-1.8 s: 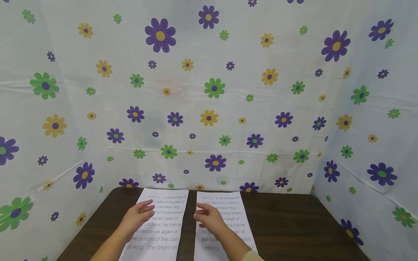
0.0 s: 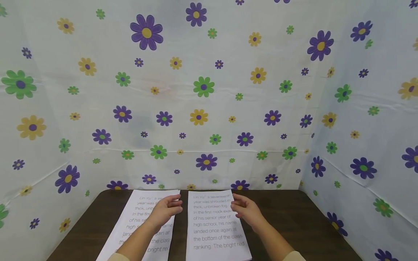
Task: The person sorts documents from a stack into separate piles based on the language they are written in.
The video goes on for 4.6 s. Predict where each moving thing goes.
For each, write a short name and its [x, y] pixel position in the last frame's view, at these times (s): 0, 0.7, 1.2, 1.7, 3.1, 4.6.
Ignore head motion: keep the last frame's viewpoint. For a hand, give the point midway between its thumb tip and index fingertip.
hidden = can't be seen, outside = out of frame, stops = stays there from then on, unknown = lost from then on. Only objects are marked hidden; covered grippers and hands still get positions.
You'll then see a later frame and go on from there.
white sheet with English text: [215, 223] [215, 223] [215, 223] [215, 223] [214, 218] [208, 207]
left hand: [180, 205] [181, 219] [185, 227] [186, 230] [188, 230] [179, 215]
right hand: [232, 203] [242, 214] [245, 223] [242, 226] [240, 225] [236, 212]

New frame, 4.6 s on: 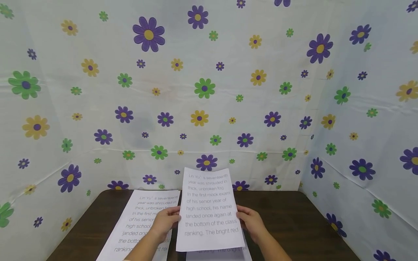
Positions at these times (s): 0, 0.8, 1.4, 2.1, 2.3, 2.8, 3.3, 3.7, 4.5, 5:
white sheet with English text: [208, 207] [196, 200] [179, 200] [157, 205] [154, 205] [147, 208] [144, 212] [145, 216] [145, 220] [144, 223]
left hand: [179, 215] [165, 209] [147, 209] [123, 213] [119, 215] [112, 217] [110, 220] [110, 223] [111, 226] [110, 230]
right hand: [236, 212] [224, 206] [209, 204] [187, 208] [183, 210] [176, 215] [173, 220] [172, 222] [170, 229] [169, 230]

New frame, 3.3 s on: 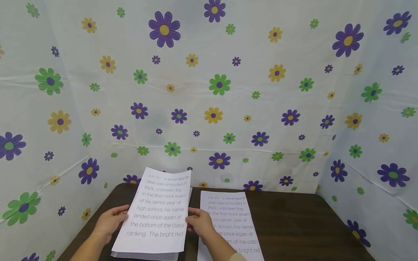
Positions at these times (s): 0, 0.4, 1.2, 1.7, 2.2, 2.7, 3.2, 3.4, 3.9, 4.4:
white sheet with English text: [157, 208] [158, 211] [158, 216] [157, 218] stops
left hand: [125, 214] [125, 216] [126, 219] [125, 223] [124, 224] [124, 224] [130, 214] [137, 212] [158, 205] [174, 204]
right hand: [185, 217] [184, 219] [182, 225] [181, 227] [181, 229] [181, 227] [182, 222] [185, 219] [198, 212] [214, 209]

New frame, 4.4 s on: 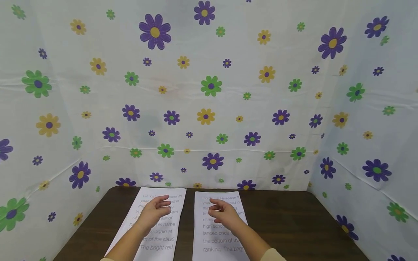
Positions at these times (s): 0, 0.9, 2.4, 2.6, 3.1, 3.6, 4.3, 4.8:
white sheet with English text: [221, 225] [221, 225] [221, 223] [220, 223] [219, 221] [220, 219] [219, 213] [218, 210]
left hand: [168, 206] [189, 207] [193, 227] [192, 226] [191, 225] [192, 225] [192, 224] [190, 218]
right hand: [207, 209] [236, 206] [248, 229] [245, 229] [245, 228] [246, 225] [244, 221] [244, 216]

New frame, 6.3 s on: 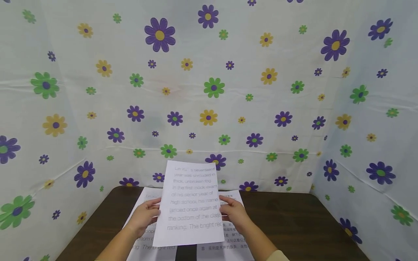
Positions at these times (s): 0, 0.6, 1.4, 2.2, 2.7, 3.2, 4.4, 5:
white sheet with English text: [190, 201] [169, 203] [155, 210] [153, 217] [154, 221] stops
left hand: [158, 208] [137, 210] [121, 216] [120, 222] [122, 225] [123, 225] [129, 216] [154, 211]
right hand: [219, 205] [199, 207] [183, 216] [180, 222] [179, 225] [179, 228] [183, 218] [199, 210]

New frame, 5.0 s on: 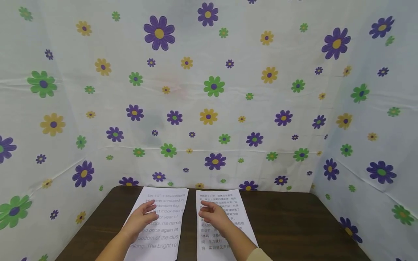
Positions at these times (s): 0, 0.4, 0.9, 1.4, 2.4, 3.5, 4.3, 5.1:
white sheet with Chinese text: [224, 223] [224, 223] [224, 223] [224, 223] [224, 223] [219, 222] [219, 220] [219, 209]
left hand: [154, 210] [167, 207] [181, 205] [191, 206] [196, 221] [194, 228] [193, 228] [190, 220]
right hand: [199, 210] [211, 207] [226, 204] [238, 204] [254, 218] [245, 228] [246, 227] [244, 217]

